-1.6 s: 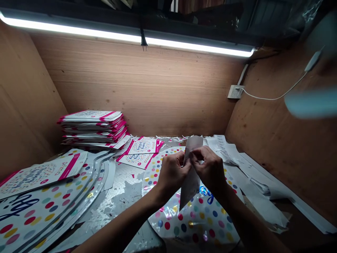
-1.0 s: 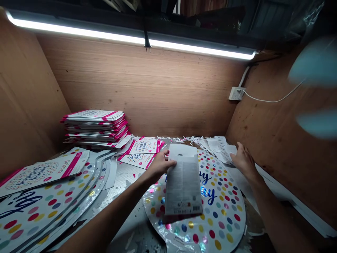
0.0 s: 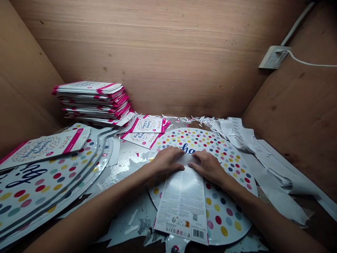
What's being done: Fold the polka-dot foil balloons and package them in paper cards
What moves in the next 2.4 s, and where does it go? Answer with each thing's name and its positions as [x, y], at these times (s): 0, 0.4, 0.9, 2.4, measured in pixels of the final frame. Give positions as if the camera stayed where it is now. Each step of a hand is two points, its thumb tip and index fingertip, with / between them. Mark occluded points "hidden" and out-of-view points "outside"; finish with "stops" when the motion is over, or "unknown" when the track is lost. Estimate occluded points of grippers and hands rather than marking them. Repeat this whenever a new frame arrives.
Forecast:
left hand: [184, 168]/[185, 155] [180, 171]/[184, 166] [176, 163]/[173, 163] [181, 196]/[180, 183]
right hand: [191, 163]/[193, 161] [192, 176]/[183, 168] [186, 163]/[190, 166] [207, 172]/[198, 167]

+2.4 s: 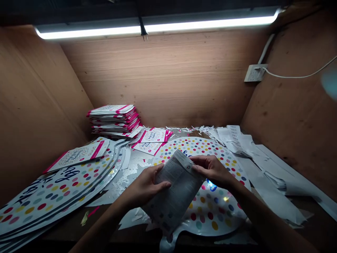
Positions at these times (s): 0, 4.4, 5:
small pink-edged birthday card: [147, 147] [147, 147] [157, 142]
left hand: [172, 185]/[174, 177] [158, 143]/[164, 131] [163, 143]/[161, 132]

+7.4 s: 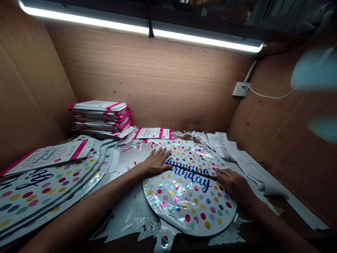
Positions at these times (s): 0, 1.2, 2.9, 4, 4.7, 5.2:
polka-dot happy birthday foil balloon: [190, 160] [183, 192] [176, 224] [169, 195] [171, 187] [176, 186]
left hand: [174, 169]/[174, 152] [163, 192]/[174, 192] [144, 233]/[160, 203] [134, 211]/[139, 191] [146, 202]/[141, 173] [166, 184]/[167, 182]
right hand: [218, 178]/[214, 174] [226, 181]/[222, 169] outside [180, 187]/[184, 203] [171, 179]/[175, 179] [198, 182]/[190, 180]

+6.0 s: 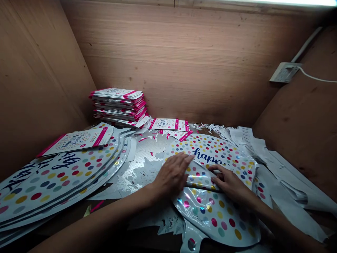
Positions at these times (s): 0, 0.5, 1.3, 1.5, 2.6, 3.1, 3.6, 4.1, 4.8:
polka-dot happy birthday foil balloon: [197, 175] [195, 174] [202, 232] [204, 231] [206, 212] [203, 228] [198, 192] [195, 172] [216, 159]
pink-edged birthday card sleeve: [78, 141] [78, 141] [78, 141] [78, 141] [78, 141] [78, 141] [78, 141] [78, 141] [143, 148]
left hand: [186, 175]/[192, 157] [194, 182]/[188, 161] [187, 224]/[203, 217] [180, 252]/[201, 227] outside/[200, 214] [187, 230]/[190, 230] [188, 177]/[186, 185] [177, 167]/[179, 171] [125, 139]/[125, 140]
right hand: [212, 177]/[209, 170] [196, 186]/[193, 165] outside/[199, 228] [222, 251]/[205, 231] [223, 244]/[219, 201] [223, 229]/[216, 215] [202, 173]/[202, 180] [203, 176]/[193, 168] [221, 165]/[219, 155]

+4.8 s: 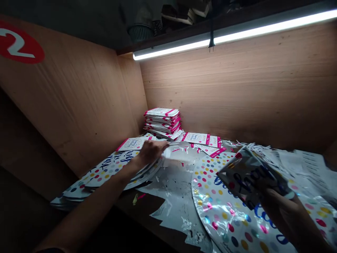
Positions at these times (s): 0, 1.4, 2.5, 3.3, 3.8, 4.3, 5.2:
polka-dot happy birthday foil balloon: [253, 179] [269, 170] hidden hidden hidden hidden hidden
pink-edged birthday card sleeve: [176, 155] [216, 153] [234, 158] [242, 183] [253, 188] [249, 186] [236, 215]
left hand: [166, 146]/[165, 147] [221, 173]/[231, 142] [244, 185]/[238, 144] [245, 169]/[242, 175] [249, 176]/[253, 176] [245, 173]/[247, 161] [227, 183]/[235, 169]
right hand: [259, 187]/[257, 176] [279, 169]/[274, 163] [262, 173]/[286, 154] [250, 162]/[244, 159] [254, 165]/[244, 160] [286, 161]/[281, 161] [243, 181]/[240, 180]

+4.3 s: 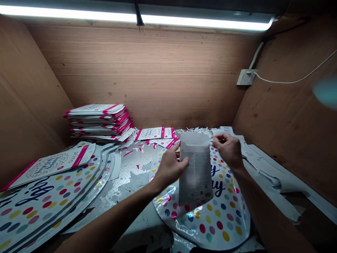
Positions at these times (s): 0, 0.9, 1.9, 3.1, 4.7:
pink-edged birthday card sleeve: [194, 171] [191, 198] [179, 212] hidden hidden
polka-dot happy birthday foil balloon: [201, 193] [201, 193] [201, 193] [201, 193] [187, 181]
left hand: [190, 160]/[191, 148] [182, 172]/[187, 157] [183, 202]/[179, 159] outside/[130, 234] [161, 224]/[177, 196]
right hand: [215, 140]/[213, 141] [193, 165]/[191, 165] [194, 176]/[193, 177] [233, 160]/[238, 154] [221, 235]/[200, 199]

